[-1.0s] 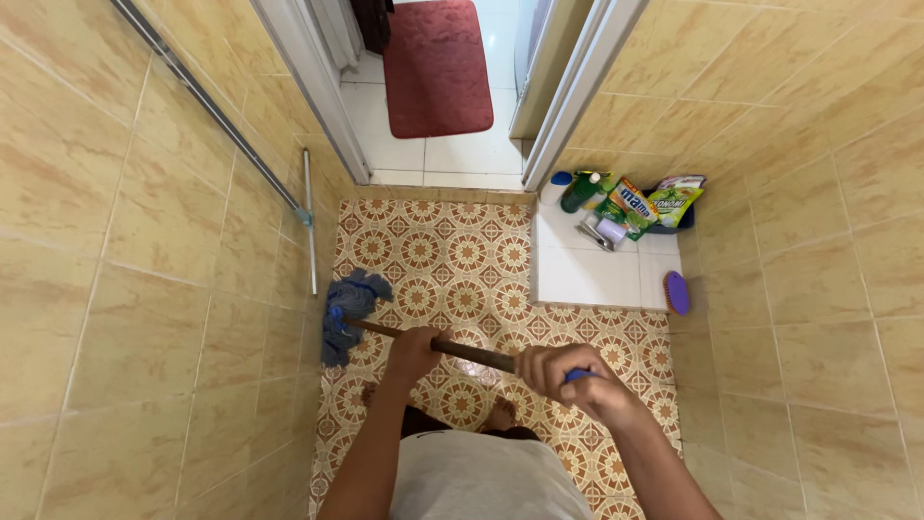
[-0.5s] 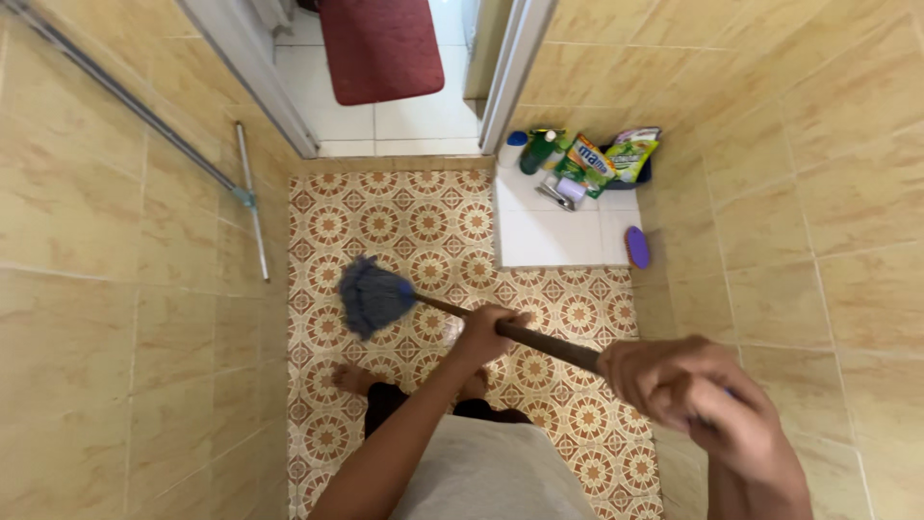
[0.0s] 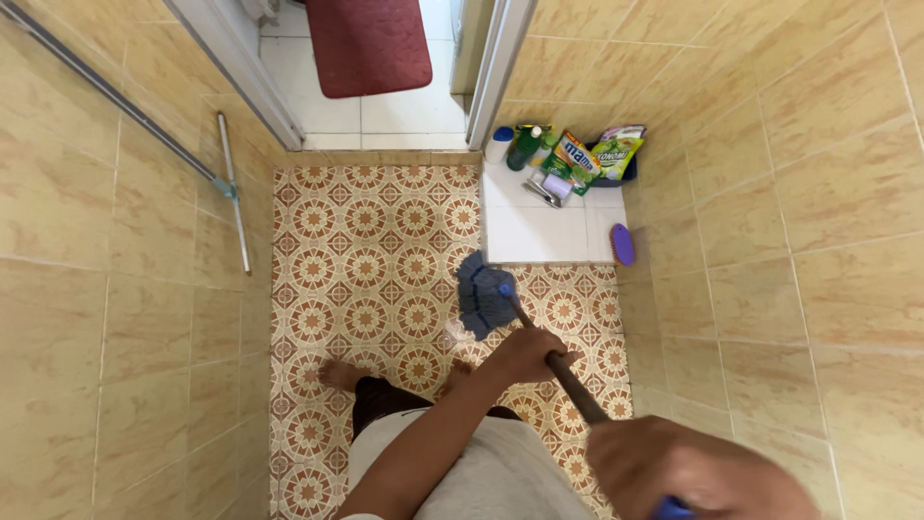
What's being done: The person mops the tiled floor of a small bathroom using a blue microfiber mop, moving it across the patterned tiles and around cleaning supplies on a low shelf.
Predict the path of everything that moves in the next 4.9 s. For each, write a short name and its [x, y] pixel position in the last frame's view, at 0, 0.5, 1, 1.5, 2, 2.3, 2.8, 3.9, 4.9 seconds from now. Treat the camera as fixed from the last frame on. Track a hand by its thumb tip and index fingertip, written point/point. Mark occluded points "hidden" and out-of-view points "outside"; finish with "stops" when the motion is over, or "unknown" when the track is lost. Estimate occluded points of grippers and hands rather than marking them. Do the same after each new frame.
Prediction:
blue microfiber mop with dark handle: [507, 293] [378, 291] [279, 266] [337, 286] [495, 324] [475, 346] [349, 341] [508, 343] [325, 330]
left hand: [575, 358]/[554, 367] [487, 330]/[474, 339] [384, 285]/[371, 301] [459, 290]/[446, 312] [549, 354]/[540, 357] [561, 356]/[532, 376] [451, 337]/[451, 343] [561, 372]/[559, 369] [424, 318]/[421, 326]
right hand: outside/[680, 506] [641, 468]/[650, 435] [456, 353]/[469, 356] [527, 331]/[555, 357] [569, 440]/[601, 441] [715, 507]/[731, 480] [606, 388]/[609, 389] [583, 478]/[611, 473] [537, 352]/[547, 360]

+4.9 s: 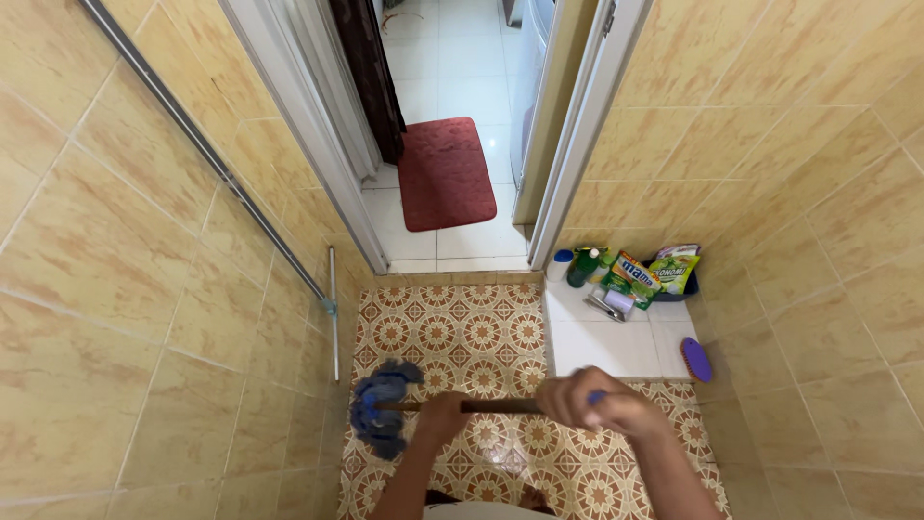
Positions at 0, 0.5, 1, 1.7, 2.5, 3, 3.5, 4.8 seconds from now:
blue microfiber mop with dark handle: [393, 406] [400, 397] [517, 396] [440, 436] [313, 455] [464, 450] [425, 452] [564, 373]
left hand: [476, 406]/[473, 414] [486, 382]/[485, 388] [582, 398]/[582, 386] [520, 421]/[513, 431] [445, 431]/[444, 445] [542, 473]/[530, 471] [521, 461]/[519, 466] [622, 437]/[596, 452]
right hand: [589, 411]/[598, 424] [543, 335]/[571, 373] [553, 374]/[570, 402] [645, 415]/[657, 430] [470, 456]/[497, 492] outside outside outside

